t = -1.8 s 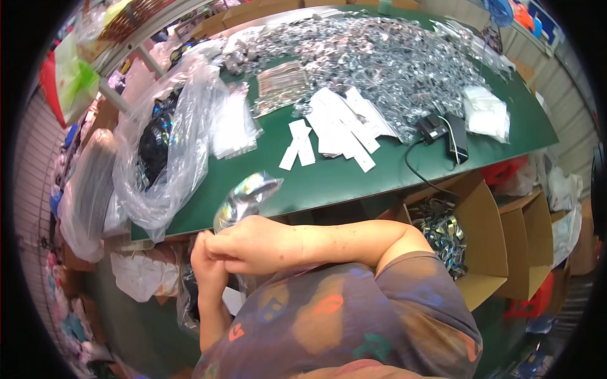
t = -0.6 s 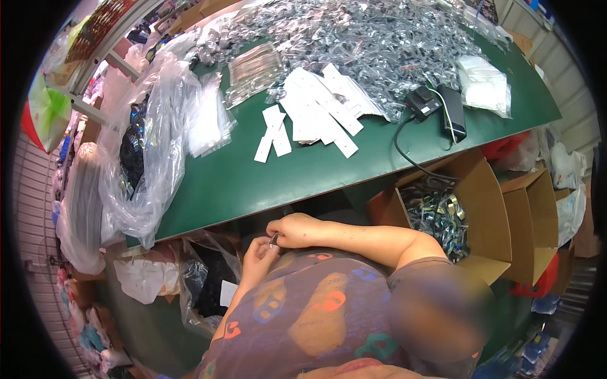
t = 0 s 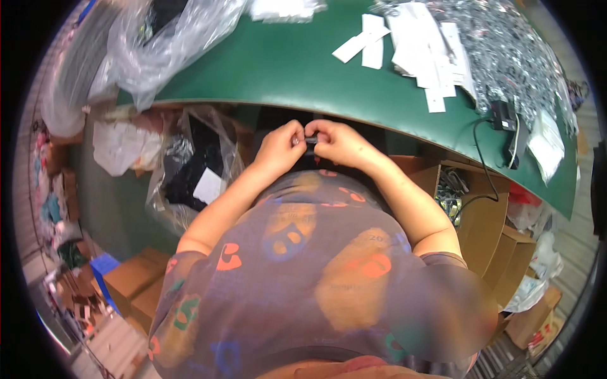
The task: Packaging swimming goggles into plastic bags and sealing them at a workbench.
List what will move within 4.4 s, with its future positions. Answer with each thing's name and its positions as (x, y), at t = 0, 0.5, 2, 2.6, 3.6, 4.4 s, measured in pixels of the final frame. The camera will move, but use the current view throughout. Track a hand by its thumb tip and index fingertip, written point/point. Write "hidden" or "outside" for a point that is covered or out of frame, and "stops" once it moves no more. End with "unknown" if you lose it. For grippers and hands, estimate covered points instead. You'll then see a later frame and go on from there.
swimming goggles in clear bag: (309, 141) (303, 168) (304, 163) (299, 164) (313, 156) (313, 151)
left hand: (303, 143)/(297, 138) (292, 181)/(289, 172) (300, 153)/(298, 149) (266, 154)/(267, 149) (308, 155)/(309, 150) (304, 164)/(299, 160)
right hand: (318, 148)/(307, 137) (298, 142)/(292, 155) (300, 138)/(298, 156) (298, 139)/(298, 159) (327, 139)/(319, 139) (326, 137)/(324, 132)

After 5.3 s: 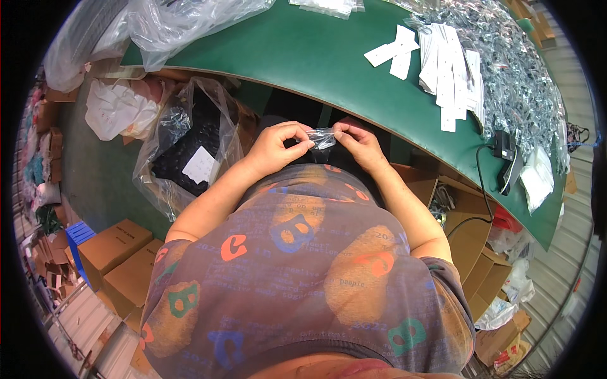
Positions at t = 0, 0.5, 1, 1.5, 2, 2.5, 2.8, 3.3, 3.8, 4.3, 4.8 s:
swimming goggles in clear bag: (322, 140) (320, 141) (318, 141) (310, 144) (315, 134) (314, 135) (312, 135) (311, 135) (308, 136) stops
left hand: (310, 146)/(306, 145) (311, 148)/(306, 145) (306, 149)/(301, 147) (310, 159)/(312, 115) (316, 144)/(317, 121) (317, 144)/(316, 119) (318, 144)/(317, 119) (320, 146)/(317, 117) (321, 147)/(317, 117) (321, 146)/(317, 116) (313, 146)/(312, 119)
right hand: (336, 135)/(332, 130) (332, 138)/(328, 137) (329, 139)/(325, 138) (327, 143)/(324, 141) (332, 136)/(330, 128) (333, 134)/(333, 130) (330, 135)/(327, 129) (328, 135)/(325, 129) (325, 136)/(322, 129) (321, 137)/(317, 130) (317, 134)/(315, 130)

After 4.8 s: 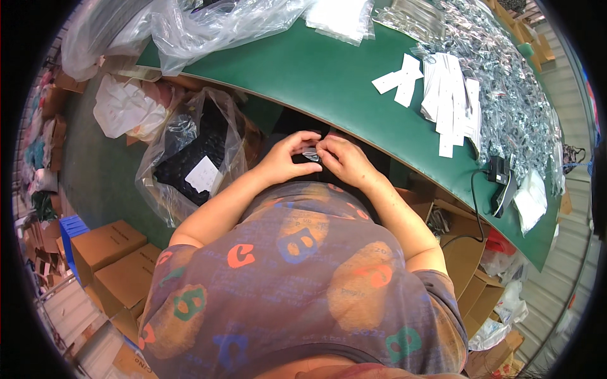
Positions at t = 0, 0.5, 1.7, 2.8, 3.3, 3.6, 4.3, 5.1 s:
swimming goggles in clear bag: (310, 154) (313, 161) (312, 158) (321, 164) (431, 251) (426, 248) hidden hidden
left hand: (318, 166)/(318, 140) (308, 159)/(307, 154) (303, 158)/(300, 155) (315, 161)/(310, 158) (327, 118)/(326, 116) (338, 27)/(342, 14) (354, 64)/(355, 49) (364, 78)/(364, 76)
right hand: (322, 154)/(321, 150) (320, 156)/(319, 152) (324, 157)/(322, 152) (331, 163)/(328, 156) (442, 222)/(440, 218) (427, 220)/(442, 207) (396, 174)/(397, 155) (416, 29)/(425, 26)

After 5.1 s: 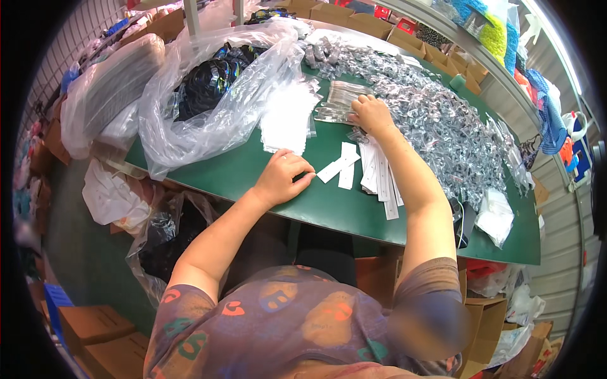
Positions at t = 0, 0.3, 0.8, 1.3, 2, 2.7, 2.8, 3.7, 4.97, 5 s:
clear plastic goggle insert: hidden hidden hidden hidden (286, 173) (304, 187) (304, 187) (303, 188) (320, 171) (319, 172)
tangled bunch of black goggles: (211, 83) (211, 83) (211, 83) (211, 83) (211, 83) (211, 83) (211, 83) (211, 83) (226, 92) (226, 94)
left hand: (311, 176)/(310, 174) (311, 177)/(309, 175) (308, 173)/(307, 170) (295, 171)/(297, 169) (285, 155)/(291, 151) (301, 179)/(314, 173) (299, 177)/(314, 173) (293, 175)/(312, 173) (243, 117)/(238, 115) (245, 125)/(239, 123)
right hand: (351, 115)/(358, 110) (350, 115)/(355, 111) (350, 110)/(350, 109) (339, 112)/(339, 113) (379, 112)/(380, 112) (363, 143)/(364, 138) (363, 139)/(365, 138) (392, 134)/(399, 134) (321, 166)/(330, 172) (320, 166)/(330, 172)

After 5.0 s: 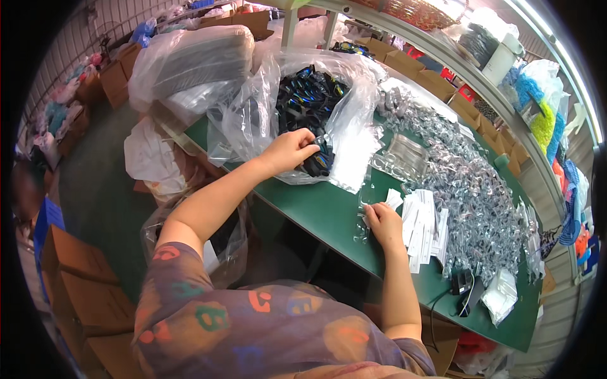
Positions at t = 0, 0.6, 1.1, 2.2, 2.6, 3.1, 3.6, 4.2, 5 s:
clear plastic goggle insert: (364, 212) (371, 210) (371, 211) (367, 209) (367, 209) (371, 207) (357, 215) (358, 217) (311, 224)
black swimming goggles with mirrored lenses: hidden hidden hidden (313, 72) (320, 69) (383, 133) (366, 174) (363, 188) (319, 212)
left hand: (317, 148)/(311, 144) (290, 161)/(292, 157) (298, 151)/(302, 151) (317, 57)/(320, 54) (324, 75)/(323, 69) (386, 141)/(379, 130) (367, 167)/(368, 168) (366, 189)/(367, 177) (319, 207)/(321, 205)
right hand: (368, 207)/(373, 215) (374, 207)/(382, 218) (374, 207)/(381, 217) (369, 208)/(374, 216) (369, 207)/(374, 214) (375, 204)/(379, 210) (371, 192)/(366, 201) (372, 184)/(373, 191) (374, 248)/(367, 235)

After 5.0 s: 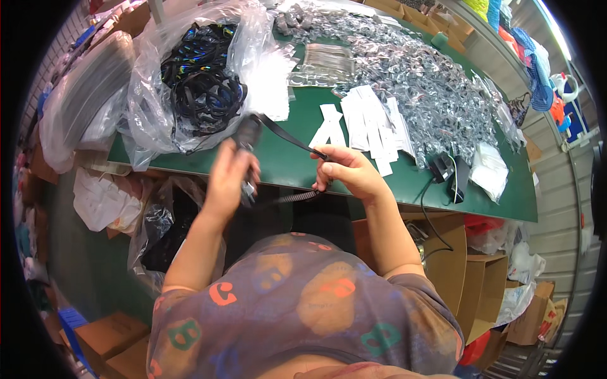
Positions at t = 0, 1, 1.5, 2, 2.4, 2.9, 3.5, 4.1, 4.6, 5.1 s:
clear plastic goggle insert: (248, 175) (296, 175) (300, 185) (287, 187) (266, 180) hidden hidden hidden hidden hidden
black swimming goggles with mirrored lenses: (249, 159) (298, 162) (302, 170) (289, 172) (266, 167) (279, 171) (282, 172) (271, 170) (247, 162) (283, 165)
small clear accessory packet: hidden (383, 144) (301, 170) (286, 178) (264, 172) hidden hidden hidden hidden hidden
white paper label card: (323, 134) (323, 134) (323, 134) (326, 130) (311, 166) (287, 168) (282, 177) (266, 166) (247, 161) (281, 172)
left hand: (245, 153)/(249, 150) (297, 159)/(304, 164) (303, 178)/(312, 167) (293, 186)/(297, 167) (271, 175)/(276, 159) (268, 165)/(292, 165) (292, 184)/(293, 166) (270, 188)/(283, 164) (256, 181)/(260, 154) (286, 191)/(292, 170)
right hand: (324, 168)/(311, 157) (384, 131)/(373, 123) (344, 153)/(340, 144) (319, 159)/(324, 145) (319, 192)/(316, 182) (293, 201)/(292, 197) (301, 211)/(284, 168) (322, 151)/(319, 130) (330, 162)/(314, 160) (283, 131)/(293, 129)

